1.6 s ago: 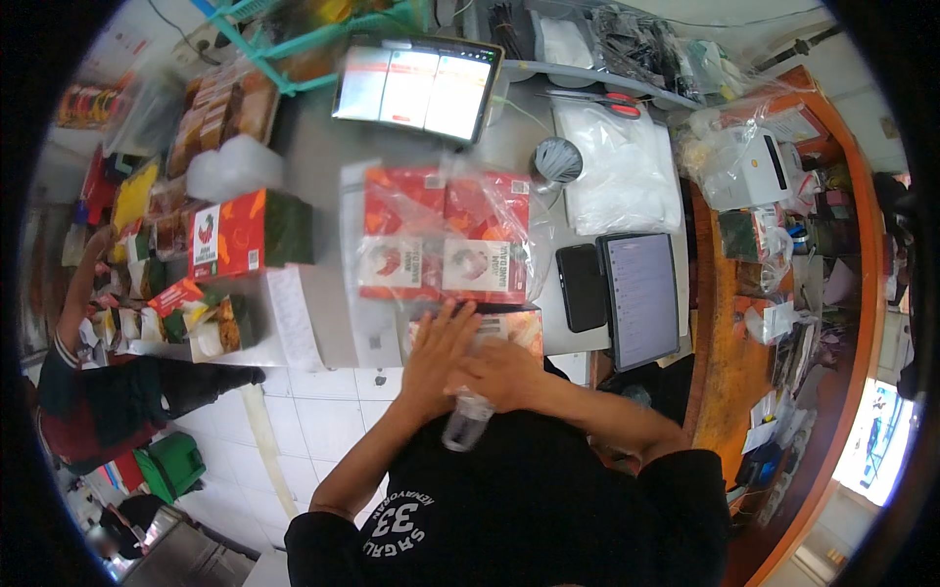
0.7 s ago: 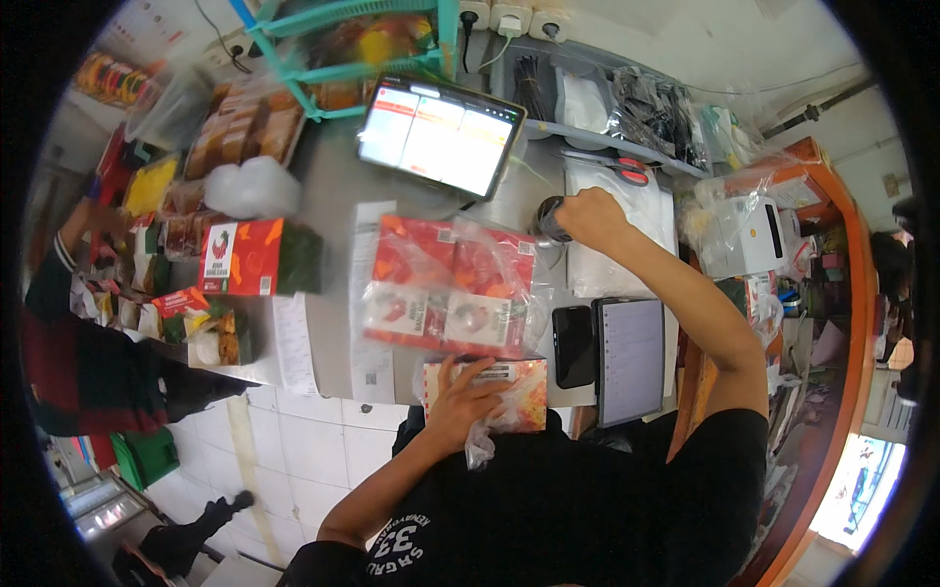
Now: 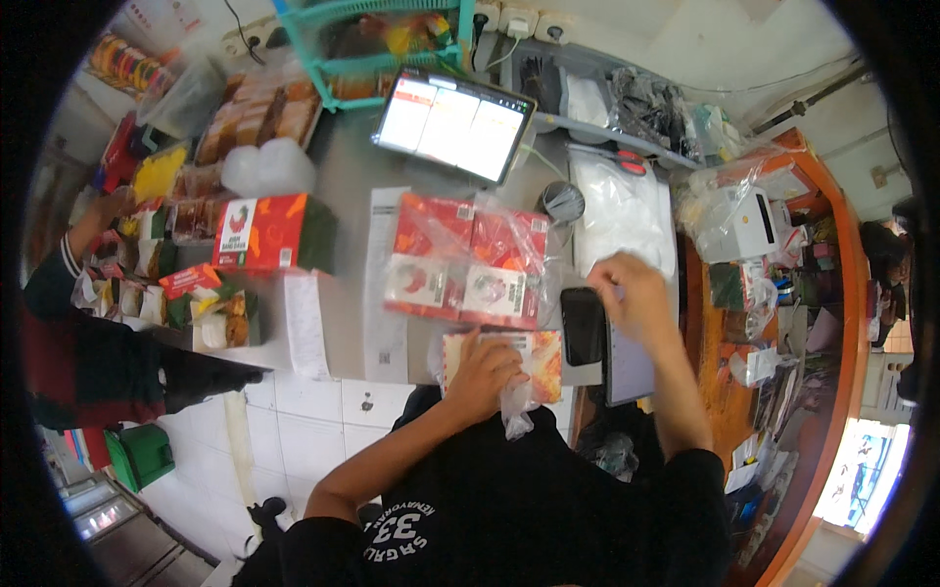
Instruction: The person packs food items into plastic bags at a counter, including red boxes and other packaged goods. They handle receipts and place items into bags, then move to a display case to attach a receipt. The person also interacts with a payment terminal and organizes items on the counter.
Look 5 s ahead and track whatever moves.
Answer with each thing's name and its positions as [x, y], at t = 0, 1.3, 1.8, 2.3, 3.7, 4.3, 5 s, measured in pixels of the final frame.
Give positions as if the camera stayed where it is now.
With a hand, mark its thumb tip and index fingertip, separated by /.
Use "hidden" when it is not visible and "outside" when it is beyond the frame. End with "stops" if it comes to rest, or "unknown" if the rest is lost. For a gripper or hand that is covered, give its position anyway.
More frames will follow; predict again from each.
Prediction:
purple and pink food boxes in a clear bag: [504, 367] [519, 356] [517, 355] [502, 360] [500, 358] [499, 360] [527, 378]
left hand: [520, 383]/[518, 375] [499, 364]/[496, 357] [504, 368]/[500, 358] [501, 367]/[494, 370] [497, 386]/[498, 379] [503, 383]/[507, 373] [496, 375]/[495, 337]
right hand: [597, 282]/[601, 279] [519, 382]/[518, 374] [520, 386]/[514, 375] [506, 397]/[492, 396] [507, 382]/[504, 371] [535, 364]/[538, 363] [537, 352]/[533, 340]

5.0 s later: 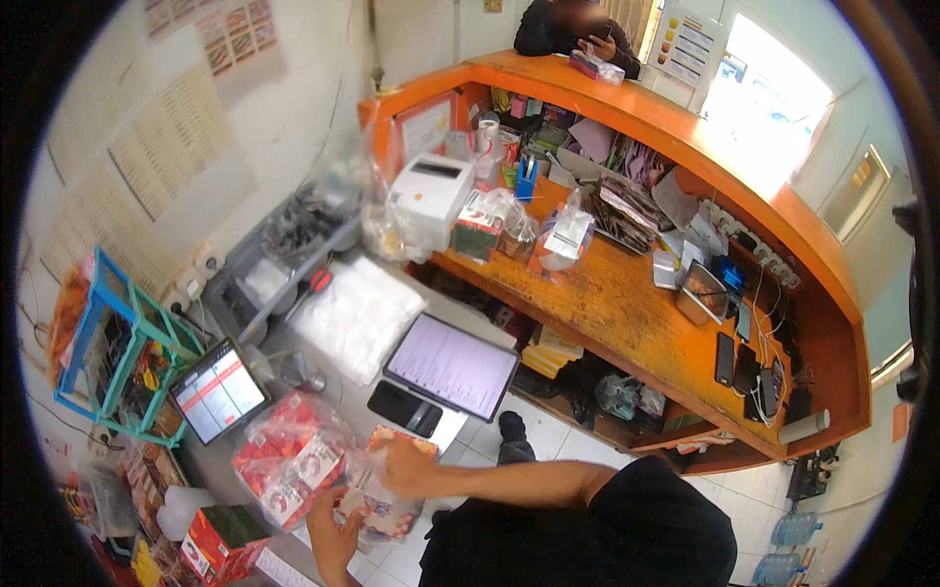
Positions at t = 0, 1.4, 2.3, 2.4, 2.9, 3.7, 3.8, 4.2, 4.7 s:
purple and pink food boxes in a clear bag: [386, 487] [609, 66] [606, 68] [606, 68] [606, 70] [608, 74] stops
left hand: [361, 507]/[337, 488] [603, 79]/[572, 56] [604, 79]/[572, 59] [604, 78]/[574, 60] [604, 81]/[574, 63] [602, 177]/[593, 164] [591, 194]/[580, 182] [559, 244]/[547, 241] [557, 247]/[549, 246]
right hand: [367, 470]/[363, 464] [615, 18]/[607, 16] [618, 19]/[611, 18] [619, 19]/[612, 19] [647, 47]/[626, 59] [646, 55]/[628, 64] [646, 55]/[628, 64] [651, 58]/[633, 66] [654, 61]/[633, 65]

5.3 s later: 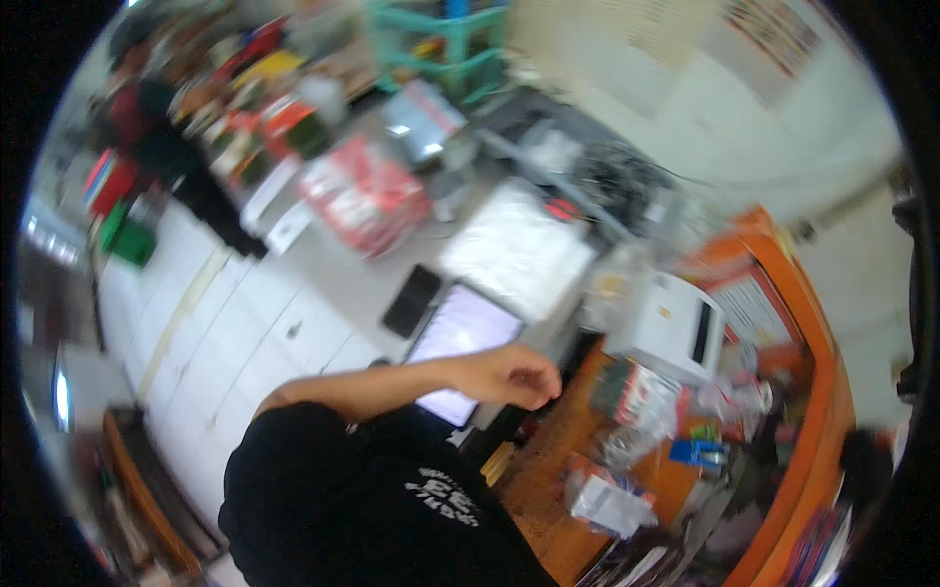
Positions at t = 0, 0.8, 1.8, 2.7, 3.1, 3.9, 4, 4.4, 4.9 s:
red meal box with rice and chicken: [245, 142] [245, 142] [245, 142] [243, 151] [209, 167] [254, 158] [262, 161] [259, 153] [262, 165]
left hand: [533, 409]/[545, 400] [277, 191]/[274, 195] [282, 205]/[278, 202] [226, 162]/[228, 158] [201, 180]/[207, 173] [231, 167]/[240, 155] [241, 166]/[250, 154] [259, 138]/[256, 121] [256, 146]/[261, 135]
right hand: [752, 501]/[747, 493] [416, 146]/[425, 122] [395, 118]/[401, 109] [260, 174]/[275, 167] [216, 197]/[237, 178] [262, 179]/[276, 170] [273, 175]/[286, 167] [269, 147]/[289, 139] [278, 169]/[285, 144]

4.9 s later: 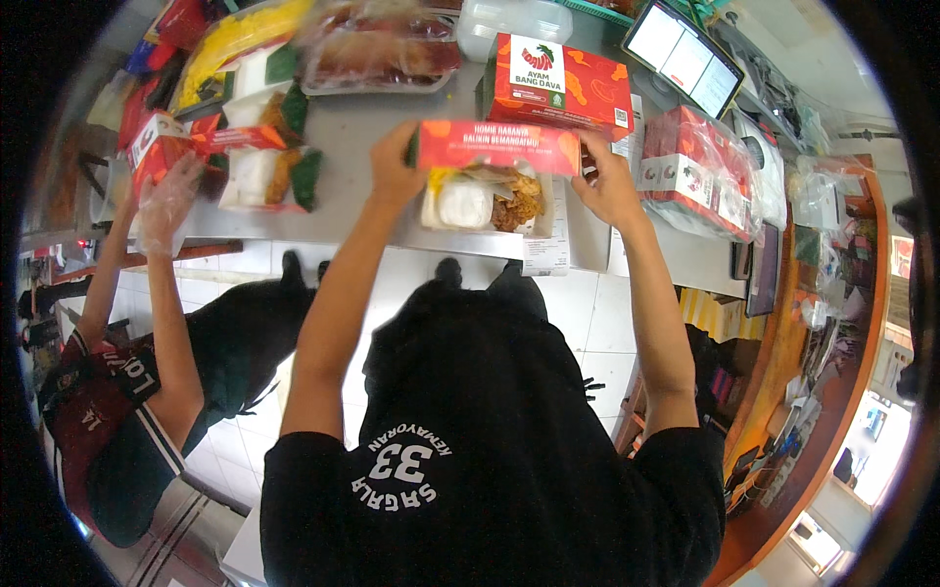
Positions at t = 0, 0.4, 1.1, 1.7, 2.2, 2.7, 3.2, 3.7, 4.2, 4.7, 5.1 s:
red meal box with rice and chicken: [492, 179] [489, 197] [509, 188] [508, 187] [408, 226] [567, 59] stops
left hand: [433, 152]/[428, 128] [433, 226]/[455, 155] [460, 216]/[501, 159] [475, 224]/[476, 151] [393, 242]/[342, 201] [528, 55]/[488, 8] [503, 193]/[512, 173] [503, 218]/[525, 196] [500, 255]/[525, 230] [485, 224]/[482, 234] [586, 249]/[588, 254]
right hand: [576, 180]/[570, 135] [555, 220]/[540, 180] [491, 236]/[492, 180] [499, 241]/[515, 189] [448, 250]/[480, 199] [621, 79]/[646, 58] [570, 240]/[578, 222] [561, 319]/[566, 317] [558, 372]/[554, 367] [768, 260]/[766, 257] [762, 197]/[764, 191]

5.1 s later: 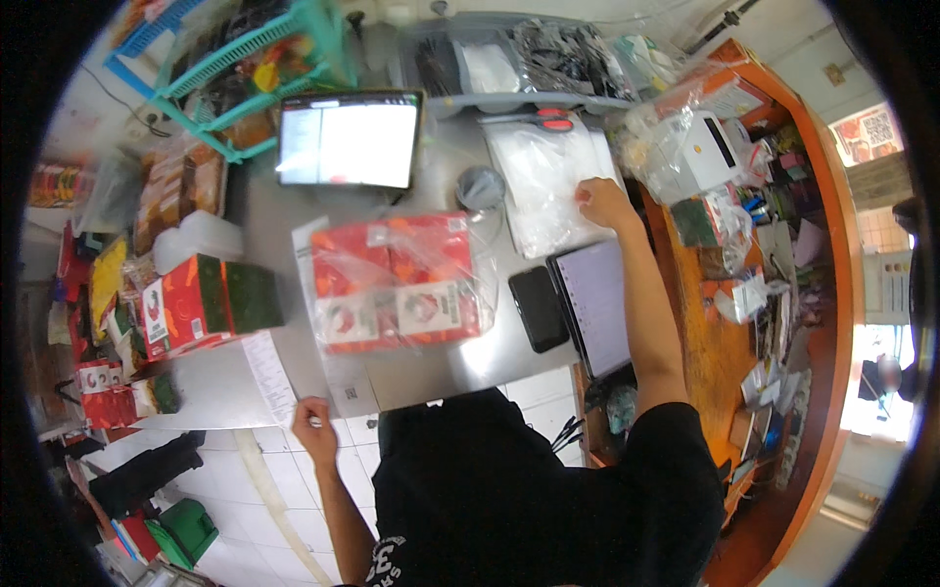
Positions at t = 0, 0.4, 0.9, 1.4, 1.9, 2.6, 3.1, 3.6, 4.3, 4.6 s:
clear plastic bag: [555, 183] [557, 188] [586, 186] [506, 444] [326, 526] [322, 552] [302, 543] [337, 536] [282, 556] [244, 526]
left hand: [321, 402]/[323, 406] [380, 385]/[376, 390] [402, 398]/[398, 398] [465, 469]/[502, 352] [331, 537]/[330, 538] [308, 543]/[307, 557] [309, 519]/[309, 524] [333, 539]/[329, 532] [311, 561]/[296, 557] [247, 494]/[234, 496]
right hand: [580, 208]/[581, 198] [566, 211]/[571, 205] [622, 155]/[618, 160] [598, 224]/[581, 243] [401, 445]/[405, 436] [389, 500]/[407, 502] [346, 507]/[321, 496] [418, 497]/[411, 482] [370, 520]/[362, 512] [331, 526]/[320, 508]

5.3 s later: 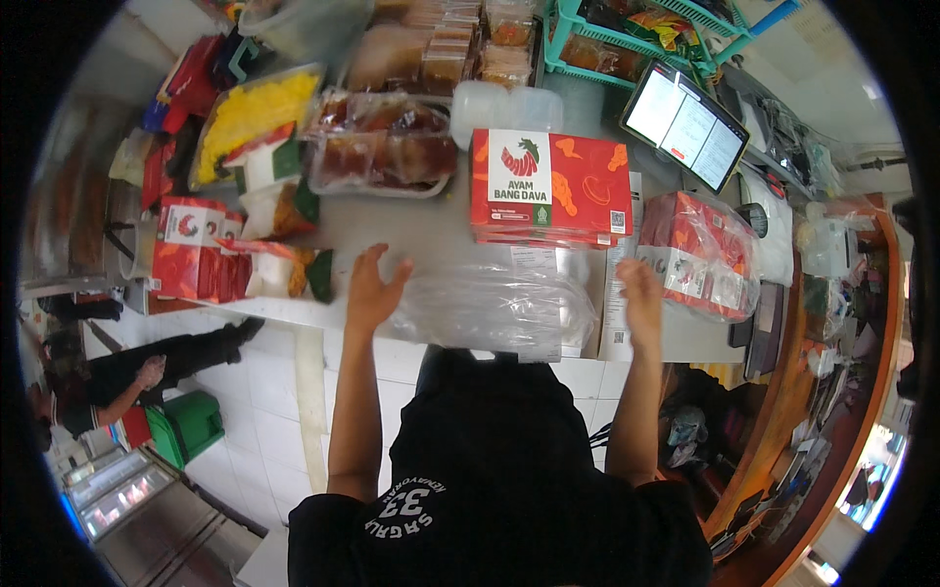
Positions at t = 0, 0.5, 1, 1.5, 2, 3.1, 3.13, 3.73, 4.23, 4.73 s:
red meal box with rice and chicken: [549, 183] [557, 183] [550, 183] [424, 307] [431, 309] [442, 296] [442, 296] [438, 304] [435, 296] [408, 280]
stack of closed red meal boxes: [543, 238] [547, 238] [542, 242] [509, 297] [478, 347] hidden hidden hidden hidden hidden
closed red meal box: [528, 223] [528, 223] [528, 223] [528, 223] [528, 223] [535, 205] [541, 210] [516, 315] [513, 303] [486, 286]
left hand: [406, 263]/[388, 244] [508, 160]/[523, 167] [477, 152]/[519, 162] [384, 385]/[397, 336] [423, 363]/[415, 349] [423, 380]/[409, 376] [408, 373]/[397, 369] [423, 283]/[419, 266] [406, 284]/[418, 277] [378, 275]/[384, 269]
right hand: [623, 268]/[615, 258] [617, 192]/[598, 189] [632, 173]/[610, 169] [436, 238]/[423, 236] [439, 280]/[426, 251] [554, 247]/[535, 169] [558, 250]/[547, 168] [511, 358]/[556, 289] [520, 338]/[550, 278] [675, 254]/[671, 230]

